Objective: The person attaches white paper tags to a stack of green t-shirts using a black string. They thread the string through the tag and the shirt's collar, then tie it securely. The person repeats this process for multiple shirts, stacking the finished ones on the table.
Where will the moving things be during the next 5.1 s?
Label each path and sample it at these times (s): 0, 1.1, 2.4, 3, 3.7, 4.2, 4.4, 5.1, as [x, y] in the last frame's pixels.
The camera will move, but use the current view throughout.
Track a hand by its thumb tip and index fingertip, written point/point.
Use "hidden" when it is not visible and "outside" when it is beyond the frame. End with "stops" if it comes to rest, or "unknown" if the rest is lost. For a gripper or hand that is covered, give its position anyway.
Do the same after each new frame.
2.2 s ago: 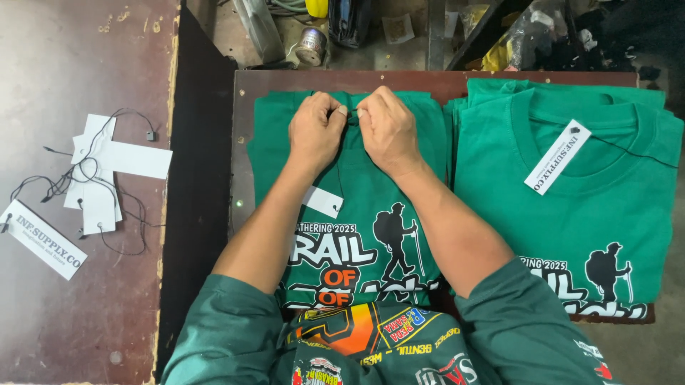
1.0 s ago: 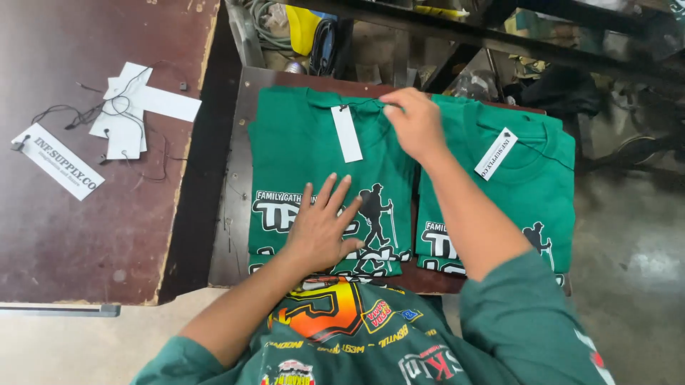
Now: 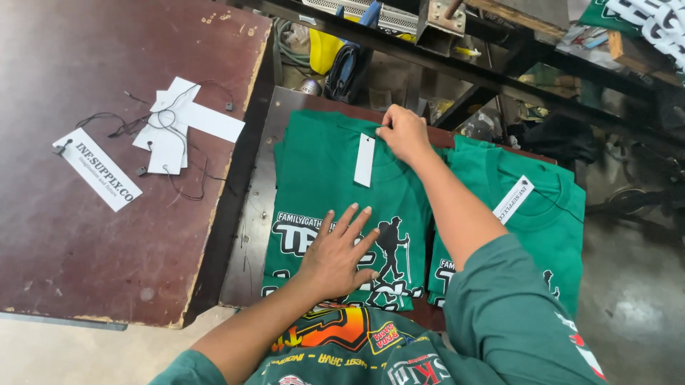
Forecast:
green printed t-shirt: [351, 205] [360, 202] [355, 203] [355, 203] [355, 206] [354, 205] [355, 202] [437, 211]
white paper tag with black string: [365, 160] [365, 160] [365, 160] [365, 160] [365, 160] [365, 160] [365, 160] [437, 165]
left hand: [378, 274]/[377, 232] [387, 277]/[397, 259] [364, 281]/[378, 256] [369, 281]/[382, 257] [346, 277]/[366, 261] [347, 277]/[371, 260] [351, 281]/[367, 256] [400, 276]/[441, 255]
right hand: [381, 130]/[387, 126] [438, 222]/[443, 199] [412, 144]/[405, 127] [407, 144]/[401, 127] [412, 140]/[406, 129] [408, 142]/[389, 133] [408, 139]/[397, 134] [490, 121]/[474, 108]

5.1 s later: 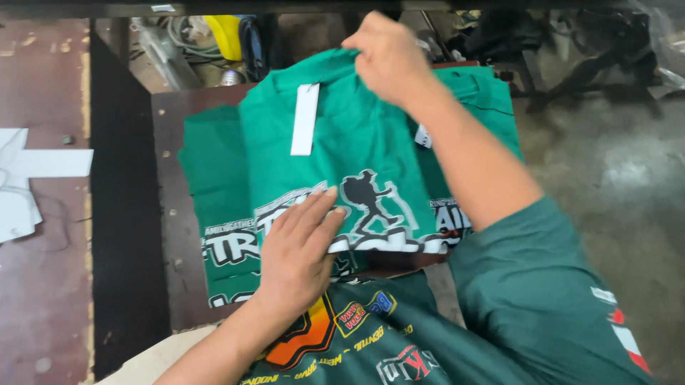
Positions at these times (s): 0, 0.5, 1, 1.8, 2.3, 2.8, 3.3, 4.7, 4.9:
green printed t-shirt: [337, 166] [468, 156] [463, 159] [450, 152] [453, 145] [447, 156] [443, 160] [349, 151] [349, 151]
white paper tag with black string: [305, 120] [417, 76] [398, 86] stops
left hand: [316, 245]/[341, 211] [497, 260]/[481, 215] [407, 125]/[383, 123] [382, 131]/[360, 126] [389, 214]/[371, 214] [394, 216]/[388, 216] [393, 216]/[390, 216] [268, 189]/[243, 159] [251, 200]/[214, 166]
right hand: [364, 50]/[344, 43] [496, 92]/[490, 78] [493, 94]/[492, 81] [484, 75]/[477, 66] [513, 116]/[536, 87] [510, 189]/[520, 187] [510, 230]/[521, 223] [409, 122]/[424, 85] [360, 130]/[372, 81]

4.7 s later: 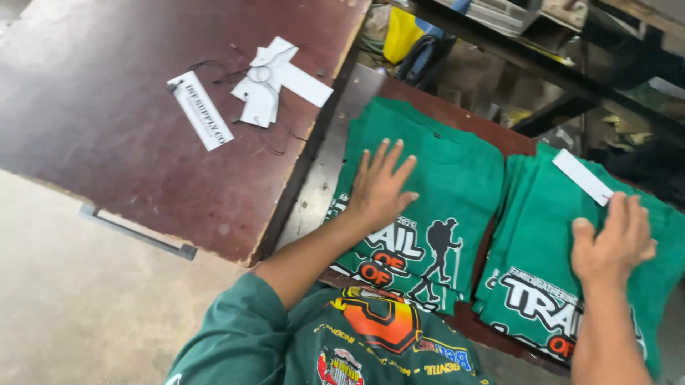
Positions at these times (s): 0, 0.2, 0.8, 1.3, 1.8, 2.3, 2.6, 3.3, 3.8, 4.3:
white paper tag: [303, 84] [303, 84] [303, 84] [303, 84] [303, 84] [303, 84] [303, 84] [309, 81] [331, 49] [367, 107]
black string: [310, 57] [310, 57] [310, 57] [300, 41] [315, 9] [333, 58] [327, 76] [311, 79] [333, 57] [430, 130]
left hand: [415, 195]/[414, 159] [419, 202]/[418, 158] [253, 8]/outside [238, 2]/outside [266, 9]/[276, 21] [280, 19]/[278, 34] [320, 56]/[317, 60] [294, 71]/[291, 72] [283, 11]/[276, 18] [376, 82]/[383, 58]
right hand: [583, 219]/[621, 196] [562, 207]/[601, 172] [341, 68]/[339, 50] [335, 33]/[341, 45] [363, 13]/[368, 27] [379, 89]/[382, 101] [348, 73]/[359, 34] [325, 77]/[337, 83] [371, 71]/[374, 77] [446, 105]/[441, 104]

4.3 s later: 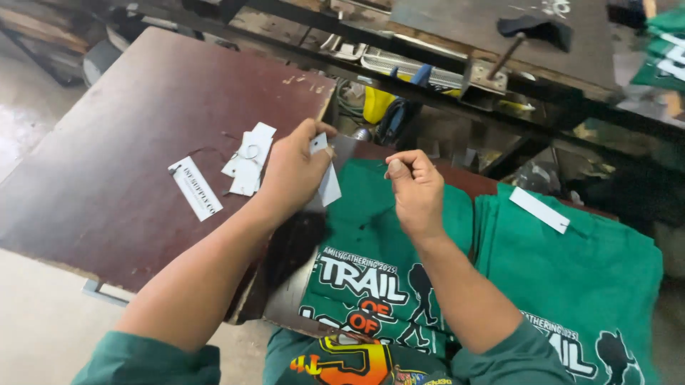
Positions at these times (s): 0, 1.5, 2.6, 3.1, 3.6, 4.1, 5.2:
white paper tag: [325, 171] [400, 238] [398, 247] [399, 246] [372, 240] [341, 233] [376, 226]
black string: [383, 182] [403, 225] [405, 226] [401, 224] [404, 209] [401, 239] [393, 214]
left hand: [328, 152]/[331, 133] [400, 233]/[407, 215] [401, 234]/[403, 216] [395, 226]/[400, 222] [372, 181]/[367, 186] [394, 232]/[390, 235] [363, 189]/[369, 193]
right hand: [392, 160]/[388, 160] [402, 220]/[401, 220] [409, 222]/[410, 232] [407, 223]/[405, 229] [435, 207]/[431, 196] [401, 243]/[396, 241] [424, 225]/[420, 215]

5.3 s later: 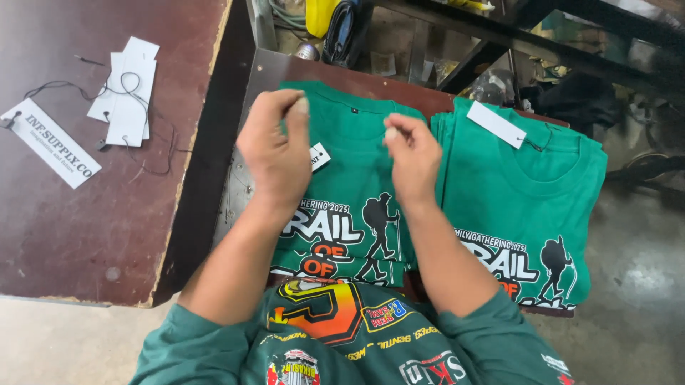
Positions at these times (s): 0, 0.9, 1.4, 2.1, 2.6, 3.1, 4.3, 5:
white paper tag: [317, 157] [321, 176] [329, 173] stops
black string: [345, 136] [325, 161] [344, 126] [347, 123] [347, 123] [349, 124] stops
left hand: [298, 100]/[304, 97] [324, 155]/[320, 159] [341, 123]/[338, 122] [343, 123]/[341, 125] [333, 112]/[335, 117] [342, 119]/[344, 119] [338, 113]/[340, 118] [340, 112]/[340, 119]
right hand: [392, 132]/[390, 118] [351, 178]/[351, 152] [354, 128]/[358, 127] [357, 116]/[363, 118] [357, 132]/[357, 123] [356, 120]/[363, 123] stops

